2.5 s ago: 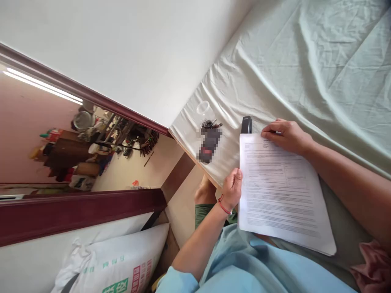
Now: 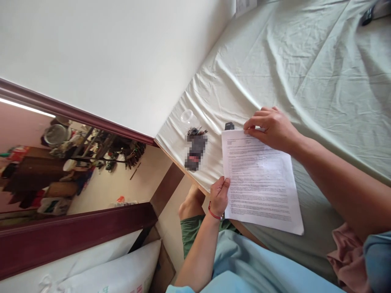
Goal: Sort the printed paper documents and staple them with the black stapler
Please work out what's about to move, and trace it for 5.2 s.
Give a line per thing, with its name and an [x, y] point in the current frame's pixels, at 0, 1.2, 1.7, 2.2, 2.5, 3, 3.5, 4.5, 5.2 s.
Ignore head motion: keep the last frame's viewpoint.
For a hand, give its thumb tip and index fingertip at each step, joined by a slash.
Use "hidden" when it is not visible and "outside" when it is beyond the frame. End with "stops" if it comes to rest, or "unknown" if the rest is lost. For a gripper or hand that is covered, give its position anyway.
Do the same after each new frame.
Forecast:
left hand: [229, 178]/[227, 190] [229, 177]/[230, 187] [229, 179]/[232, 185] [231, 178]/[233, 181] stops
right hand: [247, 129]/[246, 134] [254, 164]/[262, 171] [260, 178]/[268, 184] [262, 184]/[269, 192] [263, 185]/[268, 193] [262, 187]/[268, 195] [263, 189]/[267, 197] [262, 189]/[268, 198] [266, 189]/[266, 200]

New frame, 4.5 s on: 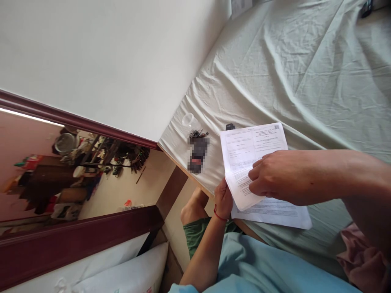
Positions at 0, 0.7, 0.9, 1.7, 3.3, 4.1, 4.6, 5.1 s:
left hand: [234, 181]/[237, 182] [234, 181]/[237, 181] [234, 181]/[237, 181] [234, 181]/[236, 186] [231, 179]/[234, 188] stops

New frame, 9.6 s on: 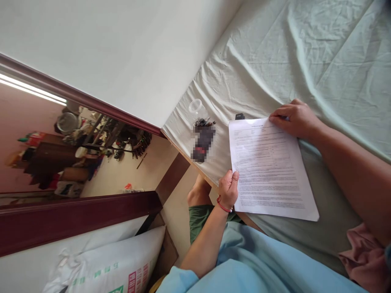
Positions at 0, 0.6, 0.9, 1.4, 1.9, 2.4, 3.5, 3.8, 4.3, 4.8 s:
stack of printed papers: [269, 169] [271, 170] [272, 171] [274, 174] [278, 180] [281, 190] [280, 196] [277, 193] [272, 188] [273, 188]
left hand: [237, 171]/[234, 183] [237, 171]/[234, 183] [239, 172]/[235, 184] [240, 174]/[240, 185] [236, 162]/[238, 158] [243, 151]/[244, 162] [240, 146]/[238, 155] [239, 143]/[239, 144] [237, 140]/[236, 142] [232, 135]/[235, 128]
right hand: [272, 118]/[268, 121] [272, 119]/[269, 122] [272, 120]/[269, 124] [258, 121]/[251, 122] [259, 126]/[255, 132] [255, 132]/[255, 139] [250, 140]/[253, 147] [251, 138]/[252, 146] [255, 135]/[254, 141] [255, 134]/[255, 140]

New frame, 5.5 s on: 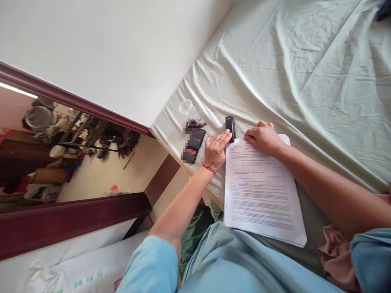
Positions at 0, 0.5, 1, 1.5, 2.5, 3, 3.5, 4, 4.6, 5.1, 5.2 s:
stack of printed papers: [261, 190] [268, 198] [268, 187] [275, 185] [256, 182] [252, 185] [256, 185] [259, 188] [261, 195] [264, 197] [265, 201]
black stapler: [230, 129] [220, 133] [220, 133] [227, 130] [237, 127] stops
left hand: [220, 147]/[233, 135] [211, 156]/[210, 150] [215, 159]/[217, 158] [228, 137]/[222, 137] [222, 161]/[231, 166] [226, 175]/[231, 170] [234, 177]/[238, 175] [231, 175]/[238, 177] [234, 177]/[230, 190] [236, 182]/[235, 193] [237, 183]/[231, 196]
right hand: [245, 137]/[245, 142] [240, 144]/[239, 149] [248, 133]/[246, 138] [252, 131]/[251, 134] [246, 130]/[245, 135] [251, 138]/[250, 140] [250, 136]/[248, 138] [249, 138]/[245, 142] [227, 166]/[225, 170] [237, 142]/[235, 146] [234, 144]/[233, 149]

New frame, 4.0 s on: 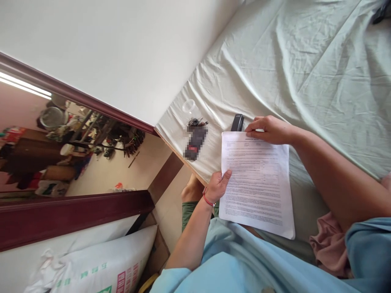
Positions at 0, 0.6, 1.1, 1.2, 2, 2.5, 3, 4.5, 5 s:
stack of printed papers: [256, 181] [258, 188] [260, 190] [261, 193] [261, 190] [264, 191] [263, 188] [252, 177] [251, 177]
left hand: [230, 169]/[237, 173] [232, 171]/[229, 184] [234, 176]/[234, 187] [235, 177]/[230, 190] [234, 178]/[239, 176] [233, 177]/[235, 182] [231, 175]/[236, 180] [218, 171]/[225, 173] [219, 170]/[225, 173]
right hand: [248, 134]/[244, 139] [226, 161]/[224, 164] [236, 137]/[234, 141] [233, 139]/[232, 144] [234, 139]/[235, 147] [233, 141]/[233, 148] [236, 140]/[235, 144] [256, 130]/[262, 132] [259, 129]/[263, 132]

